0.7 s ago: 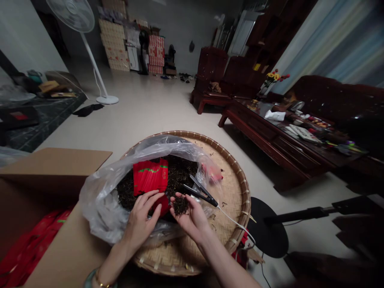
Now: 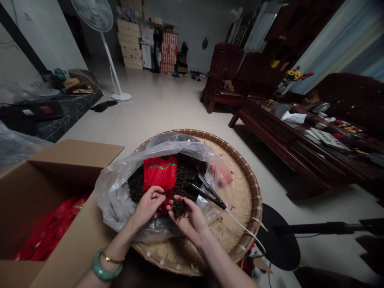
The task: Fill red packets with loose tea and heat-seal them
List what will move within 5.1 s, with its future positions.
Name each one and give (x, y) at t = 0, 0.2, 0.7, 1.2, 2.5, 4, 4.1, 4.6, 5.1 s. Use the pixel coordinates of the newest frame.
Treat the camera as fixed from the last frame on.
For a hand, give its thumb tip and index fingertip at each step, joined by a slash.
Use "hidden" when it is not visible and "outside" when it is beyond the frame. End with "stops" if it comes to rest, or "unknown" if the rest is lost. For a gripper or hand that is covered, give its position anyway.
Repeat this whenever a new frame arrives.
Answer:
red foil tea packet: (164, 202) (164, 206) (171, 208) (184, 206) (180, 205) (179, 206) (177, 206) (178, 204) (179, 209)
handful of loose tea leaves: (179, 208) (179, 209) (190, 208) (195, 203) hidden hidden hidden hidden hidden
left hand: (166, 196)/(163, 193) (166, 205)/(165, 194) (174, 209)/(177, 198) (184, 207)/(186, 186) (181, 200)/(179, 185) (180, 198)/(175, 187) (179, 197)/(174, 187) (181, 200)/(176, 191) (182, 220)/(184, 206)
right hand: (182, 198)/(176, 197) (182, 199)/(176, 198) (191, 197)/(185, 197) (196, 202)/(193, 194) (190, 211)/(182, 201) (185, 204)/(180, 201) (184, 204)/(180, 204) (181, 211)/(180, 210) (186, 204)/(181, 206)

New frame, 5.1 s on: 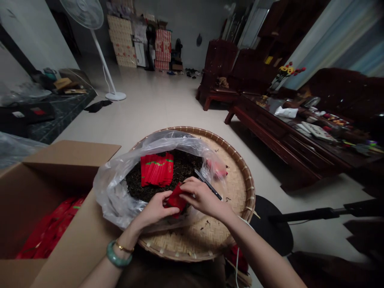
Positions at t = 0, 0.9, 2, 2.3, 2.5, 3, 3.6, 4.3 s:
red foil tea packet: (176, 200) (172, 203) (169, 214) (169, 209) (171, 209) (170, 212) (169, 209) (171, 208)
black handheld heat sealer: (208, 186) (208, 186) (208, 186) (200, 182) (201, 182) (184, 197) (182, 195) (187, 191)
left hand: (179, 210)/(181, 198) (179, 211)/(179, 206) (180, 215)/(176, 208) stops
right hand: (182, 195)/(178, 197) (180, 203)/(177, 204) (169, 195)/(172, 199) (199, 186)/(202, 173) (202, 186)/(204, 176) (185, 201)/(181, 195) (184, 200)/(181, 193) (190, 196)/(187, 189)

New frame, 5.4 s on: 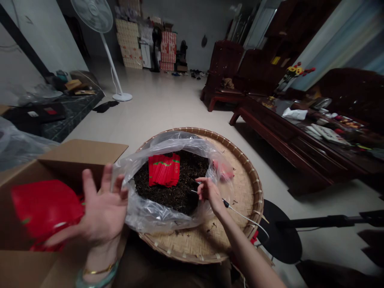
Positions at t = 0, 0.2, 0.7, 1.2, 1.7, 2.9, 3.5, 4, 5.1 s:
red foil tea packet: (47, 210) (37, 235) hidden hidden hidden hidden hidden hidden hidden
red foil tea packet: hidden hidden (172, 169) (174, 167) (182, 193) (179, 206) (181, 198) (178, 203) (163, 197)
left hand: (88, 213)/(102, 171) (168, 180)/(170, 172) (173, 175)/(175, 174) (179, 173)/(179, 176) (184, 193)/(183, 183) (184, 199)/(182, 199) (178, 198)/(179, 192) (174, 206)/(172, 190) (167, 201)/(162, 189)
right hand: (207, 178)/(196, 181) (195, 185)/(191, 187) (194, 191)/(191, 192) (193, 192)/(190, 188) (191, 192)/(186, 182) (190, 199)/(186, 187) (188, 200)/(184, 196) (189, 199)/(178, 208) (181, 207)/(173, 191)

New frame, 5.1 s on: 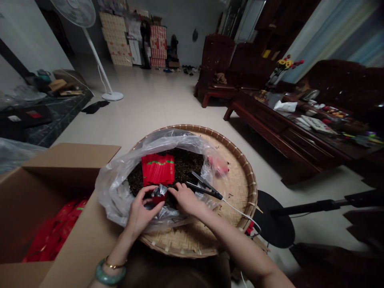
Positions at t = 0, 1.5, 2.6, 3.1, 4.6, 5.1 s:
red foil tea packet: (157, 197) (156, 195) (158, 195) (163, 196) (172, 193) (172, 196)
left hand: (161, 200)/(156, 189) (160, 198)/(155, 189) (162, 198)/(157, 188) (165, 199)/(162, 189) (178, 196)/(173, 185) (177, 198)/(173, 185)
right hand: (178, 204)/(168, 190) (184, 179)/(180, 179) (183, 180)/(180, 179) (187, 179)/(184, 177) (193, 186)/(179, 172) (185, 182)/(180, 171)

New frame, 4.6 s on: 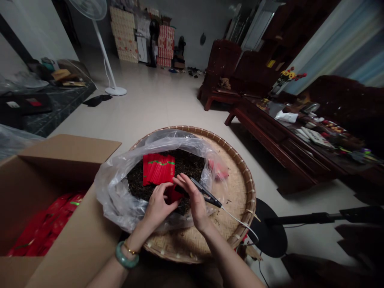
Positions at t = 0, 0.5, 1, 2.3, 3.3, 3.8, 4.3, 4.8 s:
red foil tea packet: (172, 194) (173, 197) (170, 201) (171, 203) (176, 209) (173, 208) (175, 212) (175, 209)
black handheld heat sealer: (206, 194) (206, 194) (206, 194) (202, 191) (200, 195) (203, 189) (190, 195) (190, 192)
left hand: (178, 198)/(174, 186) (177, 200)/(173, 187) (173, 203)/(172, 188) (178, 210)/(176, 203) (186, 210)/(182, 202) (180, 199)/(180, 200) (184, 202)/(184, 203) (185, 206)/(182, 204)
right hand: (196, 190)/(182, 174) (188, 185)/(183, 173) (177, 208)/(173, 202) (191, 188)/(187, 190) (189, 189)/(188, 186) (202, 195)/(202, 186) (191, 202)/(188, 194) (193, 197)/(189, 194)

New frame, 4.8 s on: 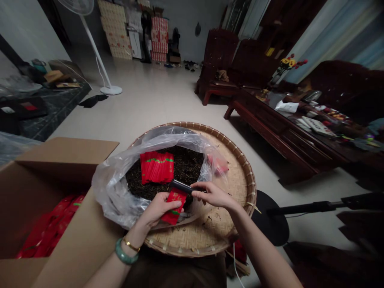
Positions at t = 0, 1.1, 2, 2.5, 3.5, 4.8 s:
red foil tea packet: (174, 206) hidden (177, 217) (29, 188) hidden hidden
red foil tea packet: hidden hidden hidden hidden (164, 169) (174, 191)
black handheld heat sealer: (188, 189) (189, 190) (213, 193) stops
right hand: (191, 193)/(188, 190) (191, 195)/(187, 192) (179, 192)/(179, 198) (181, 179)/(177, 176) (167, 176)/(163, 164) (187, 185)/(184, 185)

